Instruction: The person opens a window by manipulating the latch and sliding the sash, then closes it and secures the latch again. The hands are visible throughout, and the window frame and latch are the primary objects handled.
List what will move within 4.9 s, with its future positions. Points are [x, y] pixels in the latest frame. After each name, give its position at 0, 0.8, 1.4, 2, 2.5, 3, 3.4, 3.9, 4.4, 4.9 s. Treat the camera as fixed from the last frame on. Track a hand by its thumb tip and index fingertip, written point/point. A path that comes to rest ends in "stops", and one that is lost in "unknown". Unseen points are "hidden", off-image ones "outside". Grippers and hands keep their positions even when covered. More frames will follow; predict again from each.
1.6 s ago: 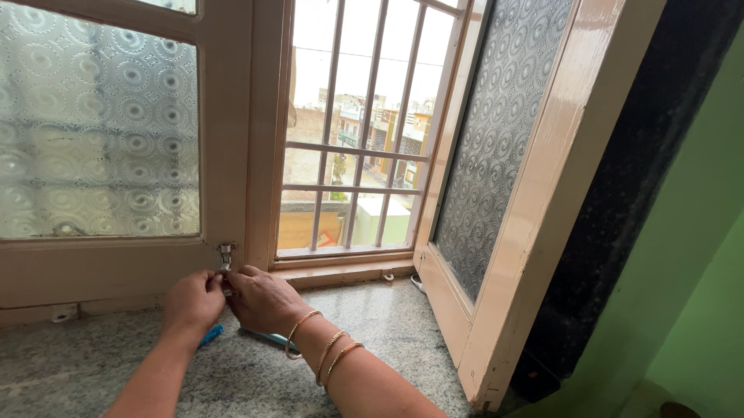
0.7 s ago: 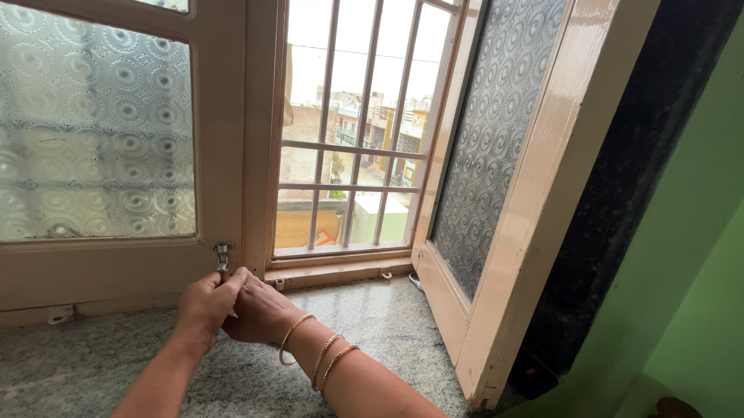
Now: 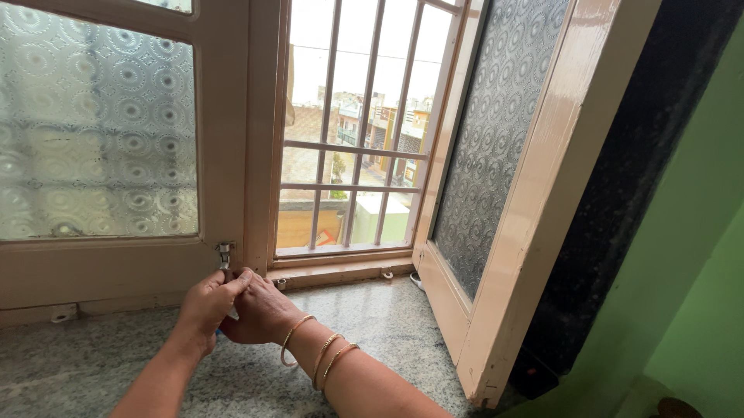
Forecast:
left hand: [245, 273]/[250, 279] [244, 268]/[247, 276] [241, 255]/[249, 275] [253, 259]/[256, 277] [254, 266]/[253, 276] [256, 262]/[257, 279] [254, 261]/[254, 281] [254, 265]/[257, 279] [210, 252]/[227, 277] [225, 247]/[230, 257]
right hand: [222, 321]/[221, 292] [231, 288]/[224, 287] [250, 245]/[223, 278] [273, 236]/[218, 273] [272, 242]/[223, 274] [267, 240]/[218, 269] [264, 242]/[219, 274] [259, 249]/[215, 270] [262, 245]/[230, 270] [257, 243]/[223, 262]

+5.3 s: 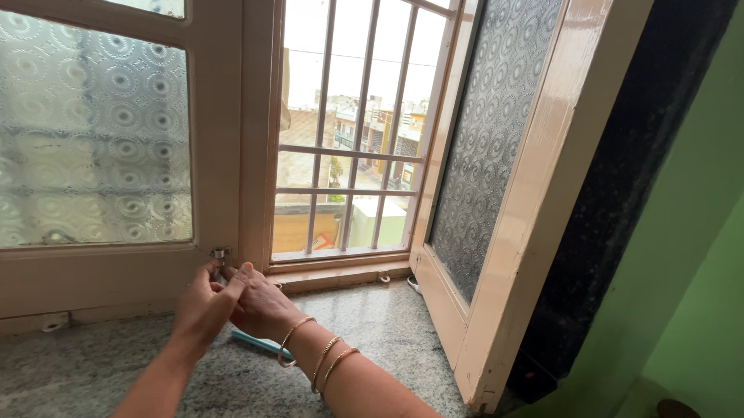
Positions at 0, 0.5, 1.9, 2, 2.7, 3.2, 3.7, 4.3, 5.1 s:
left hand: [247, 269]/[219, 265] [251, 273]/[213, 262] [250, 273]/[212, 259] [244, 270]/[211, 260] [204, 272]/[205, 268] [219, 289]/[212, 255] [218, 289]/[215, 278] [232, 291]/[224, 276] [227, 297]/[223, 263]
right hand: [220, 300]/[210, 283] [217, 312]/[212, 273] [219, 316]/[212, 268] [217, 309]/[216, 261] [229, 300]/[221, 248] [225, 283]/[214, 248] [223, 278]/[217, 259] [220, 272]/[213, 262] [230, 280]/[221, 255]

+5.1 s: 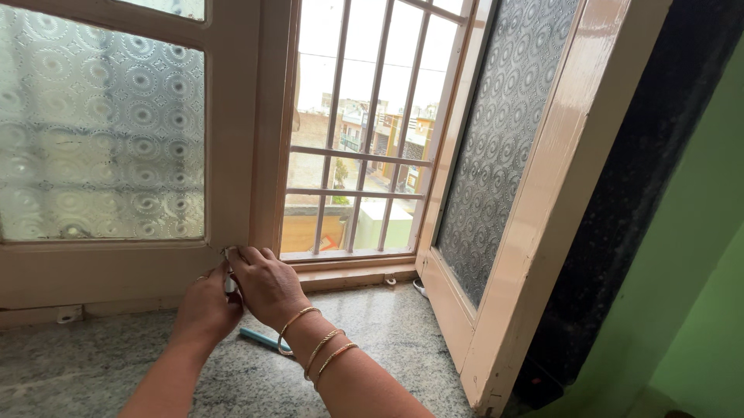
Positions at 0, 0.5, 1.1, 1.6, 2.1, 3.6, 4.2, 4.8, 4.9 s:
left hand: [235, 294]/[232, 261] [235, 294]/[234, 274] [237, 292]/[228, 270] [239, 293]/[230, 267] [252, 301]/[239, 262] [251, 307]/[238, 268] [245, 309]/[236, 294] [229, 305]/[231, 292] [230, 301]/[231, 285]
right hand: [239, 277]/[231, 252] [243, 278]/[232, 255] [241, 273]/[230, 268] [242, 271]/[238, 269] [250, 270]/[244, 267] [254, 269]/[253, 257] [255, 266]/[251, 259] [246, 266]/[241, 263] [230, 269]/[224, 268]

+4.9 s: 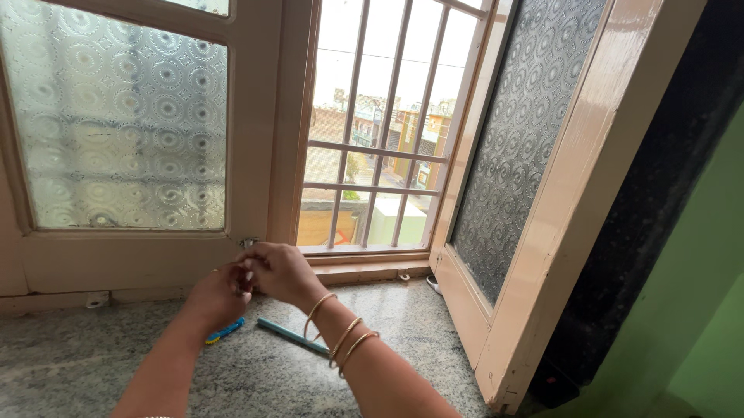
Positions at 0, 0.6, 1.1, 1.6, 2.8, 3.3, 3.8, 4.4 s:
left hand: [247, 293]/[248, 277] [238, 274]/[228, 251] [249, 261]/[247, 255] [248, 262]/[247, 257] [238, 270]/[237, 268] [247, 285]/[245, 254] [245, 277]/[240, 263] [242, 276]/[244, 260]
right hand: [248, 262]/[242, 260] [269, 260]/[261, 251] [261, 262]/[252, 255] [260, 270]/[257, 268] [263, 274]/[245, 264] [268, 270]/[253, 245] [259, 284]/[248, 236] [252, 264]/[252, 251]

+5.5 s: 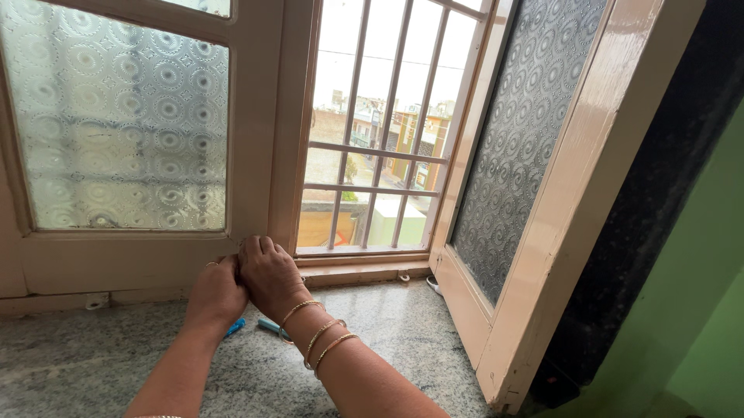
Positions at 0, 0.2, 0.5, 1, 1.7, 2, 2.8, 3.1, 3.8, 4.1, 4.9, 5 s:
left hand: [237, 280]/[241, 264] [236, 280]/[241, 266] [242, 282]/[243, 263] [245, 282]/[246, 258] [242, 275]/[239, 253] [238, 275]/[236, 254] [243, 269]/[238, 249] [241, 270]/[236, 250] [256, 280]/[252, 258] [255, 282]/[253, 256] [253, 281]/[248, 255] [250, 279]/[244, 253]
right hand: [250, 269]/[252, 257] [250, 267]/[251, 255] [250, 267]/[251, 255] [251, 272]/[247, 240] [259, 271]/[250, 243] [259, 267]/[250, 252] [256, 268]/[251, 261] [259, 271]/[256, 267] [260, 276]/[260, 269] stops

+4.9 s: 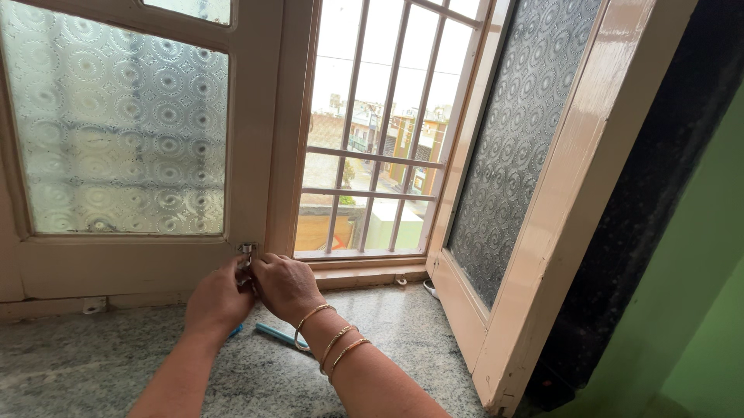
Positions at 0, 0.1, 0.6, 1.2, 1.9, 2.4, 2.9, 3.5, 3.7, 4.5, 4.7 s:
wooden window shutter with patterned glass: [522, 166] [522, 166] [522, 166] [522, 166] [514, 165] [481, 162] [427, 167] [395, 166] [390, 163] [384, 157] [381, 157]
metal window latch bolt: [246, 262] [247, 262] [247, 263] [245, 259] [243, 259] [244, 258] [237, 250] stops
left hand: [251, 286]/[246, 259] [248, 283]/[243, 257] [241, 273]/[237, 259] [242, 269]/[239, 256] [245, 273]/[243, 260] [249, 272]/[247, 257] [254, 268]/[252, 256] [255, 268]/[253, 257] [257, 272]/[256, 258] stops
right hand: [258, 278]/[260, 273] [257, 278]/[261, 274] [257, 280]/[259, 272] [330, 193]/[340, 173] [497, 170]/[596, 183] [337, 197]/[432, 177] [249, 259]/[301, 211] [323, 203]/[330, 202] [318, 204]/[321, 215] [302, 263]/[309, 259] [297, 258]/[305, 257]

